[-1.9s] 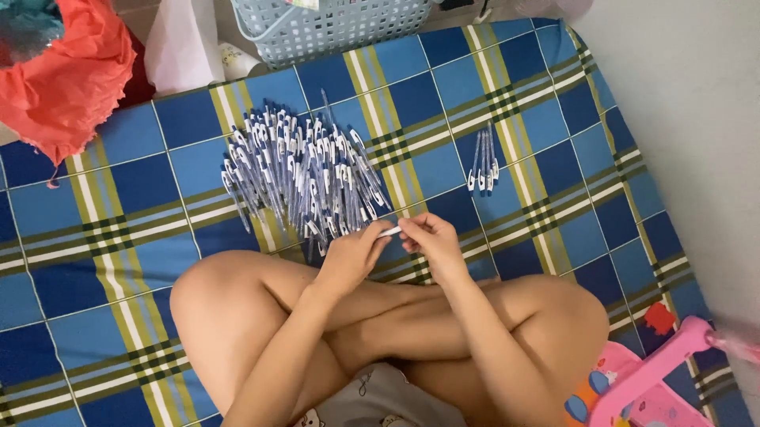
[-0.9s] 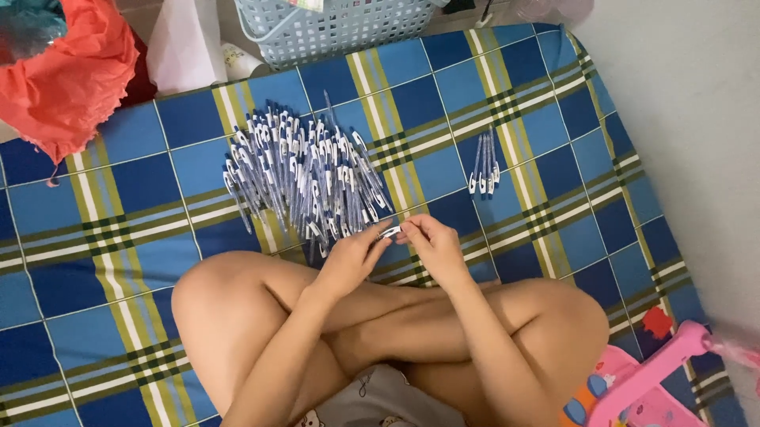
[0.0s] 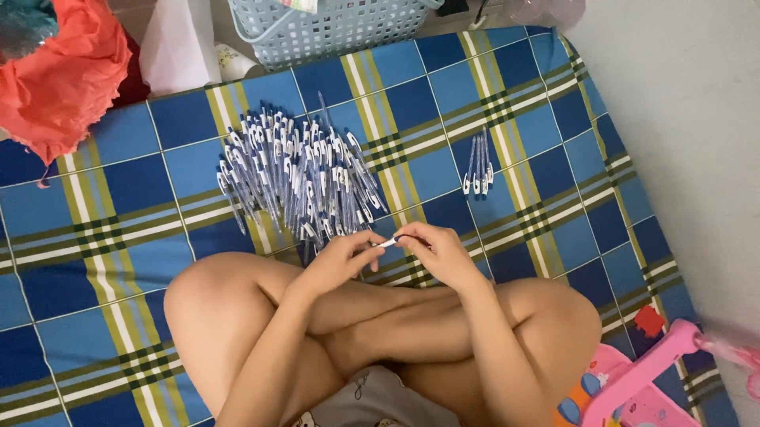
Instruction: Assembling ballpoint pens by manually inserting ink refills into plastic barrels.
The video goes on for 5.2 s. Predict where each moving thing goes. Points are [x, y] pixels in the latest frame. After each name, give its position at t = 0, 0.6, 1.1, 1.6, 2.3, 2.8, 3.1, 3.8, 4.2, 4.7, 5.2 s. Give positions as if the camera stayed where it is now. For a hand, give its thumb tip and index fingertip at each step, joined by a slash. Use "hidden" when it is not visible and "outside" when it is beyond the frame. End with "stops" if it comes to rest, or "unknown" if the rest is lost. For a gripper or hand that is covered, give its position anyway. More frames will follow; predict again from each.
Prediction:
blue and white ballpoint pen: [380, 246] [381, 245] [386, 249] [384, 242] [386, 240] [377, 238] [369, 234] [367, 221] [366, 212] [358, 224] [368, 232]
thin ink refill with blue end: hidden hidden hidden hidden hidden hidden [437, 217] [413, 213] [400, 211] [399, 217] [407, 213]
left hand: [381, 249]/[390, 247] [378, 243]/[389, 255] [382, 249]/[389, 261] [382, 248]/[387, 246] [385, 243]/[393, 235] [382, 239]/[388, 241] [373, 236]/[385, 218] [381, 226]/[387, 230] [358, 213]/[372, 201] [350, 218]/[358, 201] [370, 235]/[381, 219]
right hand: [405, 240]/[398, 237] [397, 235]/[394, 229] [425, 211]/[420, 214] [432, 213]/[427, 210] [416, 222]/[408, 219] [419, 220]/[411, 218] [442, 211]/[435, 207] [400, 223]/[393, 235] [424, 209]/[420, 210] [420, 207]/[417, 219] [426, 205]/[423, 217]

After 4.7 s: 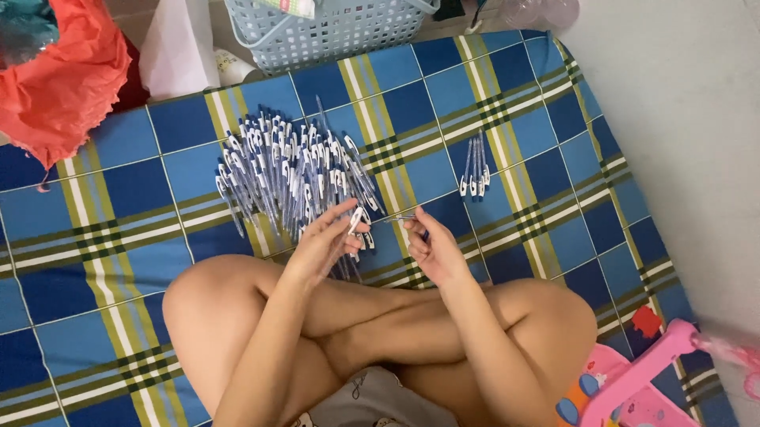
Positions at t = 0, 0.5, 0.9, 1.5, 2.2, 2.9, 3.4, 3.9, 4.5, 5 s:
blue and white ballpoint pen: [354, 224] [364, 232] [367, 235] [385, 244] [376, 242] [457, 164] stops
left hand: [347, 219]/[354, 202] [367, 235]/[377, 219] [369, 236]/[379, 222] [384, 249]/[393, 233] [375, 247]/[386, 228] [343, 228]/[326, 232] [366, 262]/[365, 257] [375, 248]/[379, 238] [373, 231]/[378, 238] [367, 231]/[372, 227]
right hand: [416, 207]/[413, 219] [422, 205]/[418, 218] [407, 210]/[409, 218] [414, 213]/[406, 206] [390, 235]/[395, 246] [445, 203]/[437, 209] [394, 212]/[390, 207] [399, 211]/[399, 215] [411, 206]/[403, 206] [412, 209]/[403, 213]

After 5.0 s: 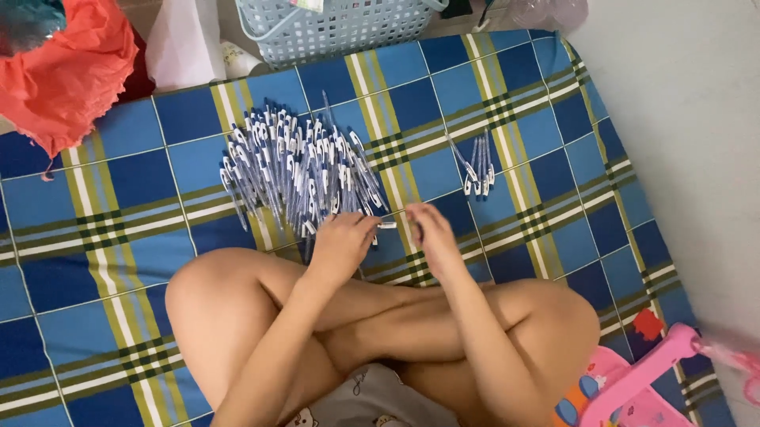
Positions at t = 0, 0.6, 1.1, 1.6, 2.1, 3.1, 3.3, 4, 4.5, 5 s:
blue and white ballpoint pen: [378, 225] [361, 195] [356, 211] [360, 225] [365, 230] [374, 232] [374, 232] [378, 243] [439, 179] [465, 202]
left hand: [371, 227]/[377, 224] [350, 192]/[356, 193] [348, 220]/[354, 197] [366, 233]/[364, 218] [366, 236]/[365, 227] [375, 243]/[376, 231] [373, 241]/[374, 232] [379, 254]/[379, 244] [350, 225]/[338, 221] [360, 249]/[345, 260]
right hand: [417, 206]/[408, 210] [415, 209]/[414, 204] [422, 202]/[416, 210] [432, 196]/[421, 207] [391, 222]/[396, 212] [411, 208]/[398, 206] [401, 216]/[391, 214] [393, 229]/[393, 253] [463, 195]/[450, 200] [426, 205]/[419, 200]

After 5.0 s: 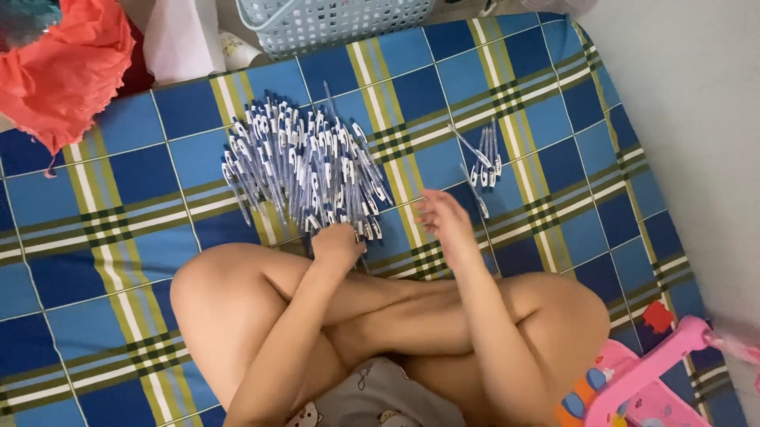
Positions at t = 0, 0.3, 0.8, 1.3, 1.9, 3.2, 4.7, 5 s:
blue and white ballpoint pen: [475, 192] [475, 192] [454, 181] [479, 185] [516, 190] stops
blue and white ballpoint pen: hidden hidden [330, 190] [347, 194] [384, 225] [367, 202] [369, 224] [369, 225]
thin ink refill with blue end: hidden hidden hidden hidden hidden [394, 203] [412, 205] [410, 206]
left hand: [363, 243]/[348, 254] [343, 240]/[330, 248] [334, 195]/[332, 190] [349, 203]/[352, 184] [391, 232]/[391, 222] [353, 199]/[361, 195] [371, 230]/[377, 214] [372, 232]/[378, 216]
right hand: [430, 198]/[423, 193] [377, 235]/[374, 229] [428, 206]/[438, 187] [472, 181]/[481, 171] [405, 213]/[405, 219] [418, 204]/[412, 201] [439, 192]/[428, 200] [435, 192]/[425, 201]

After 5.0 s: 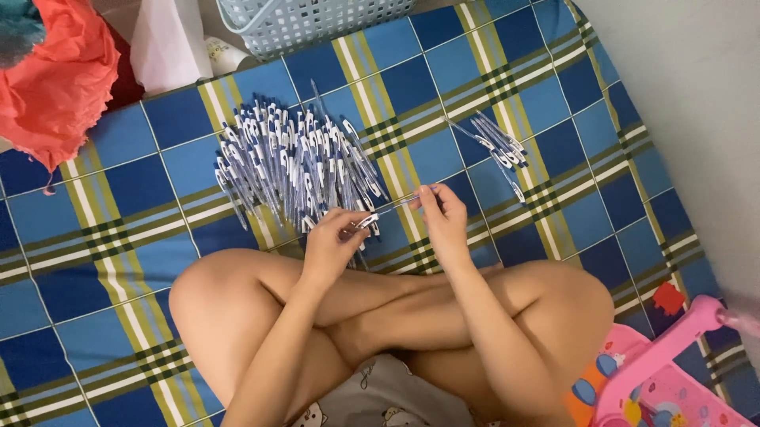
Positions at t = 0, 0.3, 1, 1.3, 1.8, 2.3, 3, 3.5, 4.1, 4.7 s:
blue and white ballpoint pen: [361, 224] [363, 228] [372, 230] [373, 232] [366, 228] [372, 233] [452, 166] [450, 158] [468, 166] [468, 166]
blue and white ballpoint pen: hidden hidden hidden hidden hidden hidden hidden [338, 194] [334, 198] [350, 211]
left hand: [364, 231]/[369, 214] [369, 234]/[372, 217] [378, 239]/[380, 222] [379, 240]/[381, 223] [368, 235]/[375, 219] [373, 237]/[382, 229] [357, 233]/[344, 240] [324, 205]/[318, 202] [321, 211]/[313, 198] [349, 209]/[337, 186]
right hand: [424, 186]/[415, 196] [424, 186]/[416, 196] [409, 197]/[393, 195] [407, 196]/[391, 195] [395, 210]/[387, 213] [381, 215]/[395, 254] [466, 183]/[454, 195] [435, 182]/[438, 177] [384, 219]/[379, 211] [370, 226]/[366, 216]

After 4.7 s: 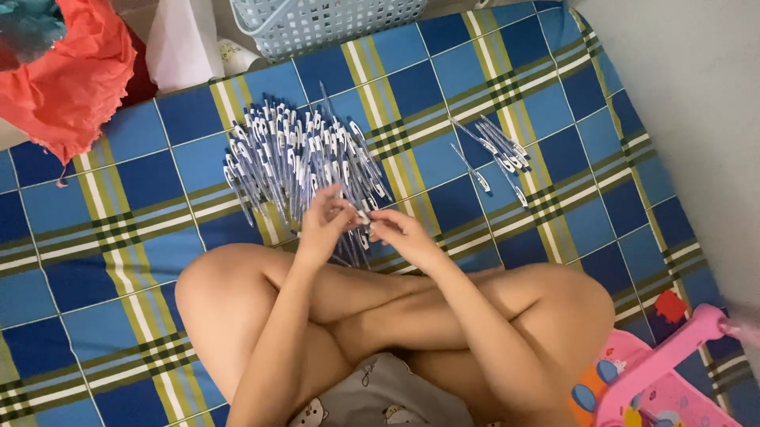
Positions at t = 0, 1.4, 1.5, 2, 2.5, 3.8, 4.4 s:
blue and white ballpoint pen: [354, 211] [376, 225] [374, 222] [377, 210] [345, 209] [367, 226] [369, 228]
thin ink refill with blue end: hidden [417, 196] [405, 201] [403, 200] [400, 199] [407, 202] [400, 207]
left hand: [352, 209]/[341, 186] [381, 221]/[391, 228] [382, 224]/[383, 217] [368, 210]/[372, 209] [356, 217]/[349, 188] [369, 228]/[381, 214] [373, 231]/[381, 217]
right hand: [373, 226]/[369, 216] [432, 184]/[422, 182] [424, 195]/[413, 195] [399, 199]/[387, 205] [422, 185]/[416, 189] [417, 191]/[425, 181] [403, 195]/[414, 178]

